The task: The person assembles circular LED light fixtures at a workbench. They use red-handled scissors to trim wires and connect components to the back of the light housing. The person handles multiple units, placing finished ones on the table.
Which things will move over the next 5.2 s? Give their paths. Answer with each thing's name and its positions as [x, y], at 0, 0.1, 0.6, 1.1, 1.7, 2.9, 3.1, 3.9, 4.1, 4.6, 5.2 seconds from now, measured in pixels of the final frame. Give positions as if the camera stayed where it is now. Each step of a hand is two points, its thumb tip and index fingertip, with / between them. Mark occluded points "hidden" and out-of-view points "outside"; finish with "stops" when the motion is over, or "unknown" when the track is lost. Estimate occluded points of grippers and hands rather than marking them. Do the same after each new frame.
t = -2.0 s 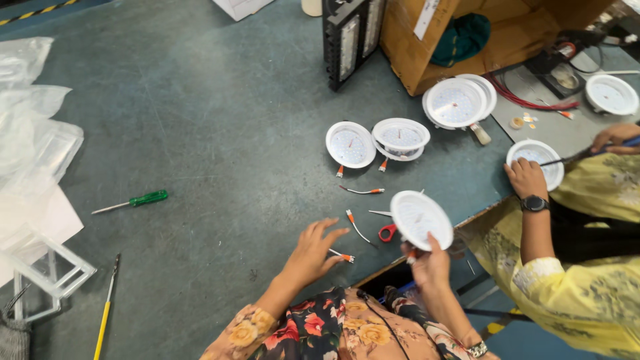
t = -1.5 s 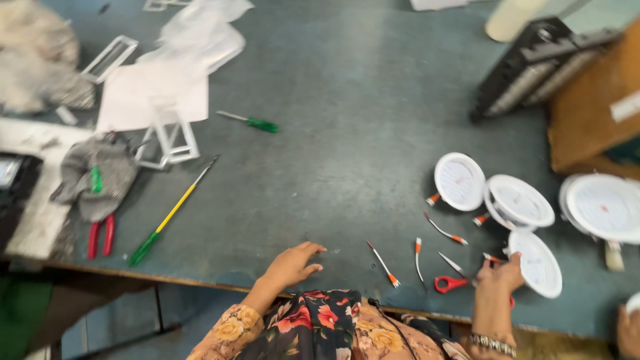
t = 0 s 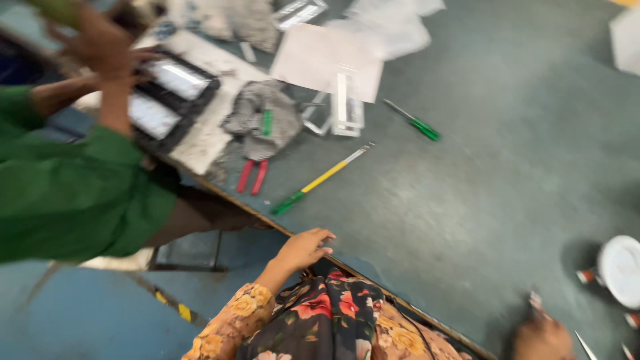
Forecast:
black-and-white checked cloth: [264, 118] [264, 118] [264, 118] [264, 118] [264, 118] [282, 111] [392, 166] [431, 198] [451, 201] [411, 203] [449, 214]
bunch of short white wires with orange connectors: [536, 302] [560, 309] hidden hidden hidden hidden hidden [584, 322] stops
left hand: [329, 251]/[332, 237] [318, 255]/[319, 241] [250, 244]/[284, 231] outside/[190, 346] outside [216, 212]/[237, 203] [234, 147]/[276, 135] [388, 185]/[410, 152] [377, 143]/[383, 112] [421, 192]/[423, 165] [387, 158]/[432, 155]
right hand: [531, 306]/[533, 304] [539, 300]/[543, 296] [388, 229]/[389, 214] [261, 281]/[247, 268] outside [331, 61]/[320, 61] [421, 125]/[394, 124] [455, 182]/[444, 190] [497, 193]/[481, 194] [417, 180]/[400, 175] [469, 177]/[455, 153]

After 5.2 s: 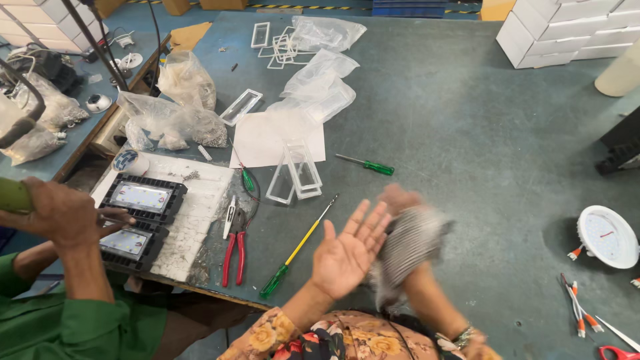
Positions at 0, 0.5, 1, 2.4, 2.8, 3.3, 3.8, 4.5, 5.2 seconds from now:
black-and-white checked cloth: [408, 250] [383, 261] [348, 269] [350, 265] [362, 247] [348, 251] [335, 262] [330, 243] [329, 237]
left hand: [330, 223]/[373, 203] [379, 278]/[397, 240] [389, 296]/[376, 225] [381, 301]/[373, 250] [342, 250]/[352, 239] [340, 243]/[344, 229] [316, 244]/[328, 235] [327, 248]/[336, 250] [332, 245]/[337, 251]
right hand: [419, 207]/[400, 190] [380, 221]/[371, 232] [367, 231]/[350, 228] [374, 213]/[356, 219] [334, 253]/[342, 207] [332, 278]/[328, 234] [335, 295]/[331, 234] [328, 283]/[326, 248] [340, 265]/[337, 234]

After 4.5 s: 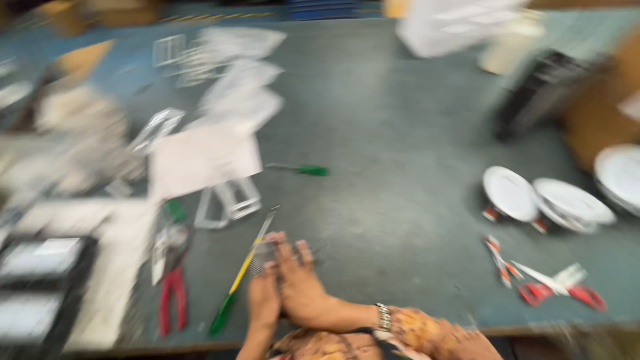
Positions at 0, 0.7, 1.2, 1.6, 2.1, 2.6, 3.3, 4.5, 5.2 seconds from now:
black-and-white checked cloth: [272, 256] [270, 250] [269, 270] [279, 275] [286, 290] [295, 282] [278, 266] [278, 274] [240, 266]
left hand: [269, 262]/[279, 261] [274, 257]/[281, 262] [247, 258]/[267, 248] [278, 277]/[280, 271] [293, 269]/[308, 284] [302, 277]/[291, 292] [283, 270]/[289, 289] [277, 287]/[293, 280] [246, 318]/[236, 290]
right hand: [275, 299]/[267, 263] [285, 277]/[276, 246] [273, 310]/[263, 248] [298, 331]/[282, 312] [307, 346]/[287, 339] [309, 341]/[313, 322] [308, 353]/[313, 334] [294, 348]/[277, 335] [268, 324]/[261, 321]

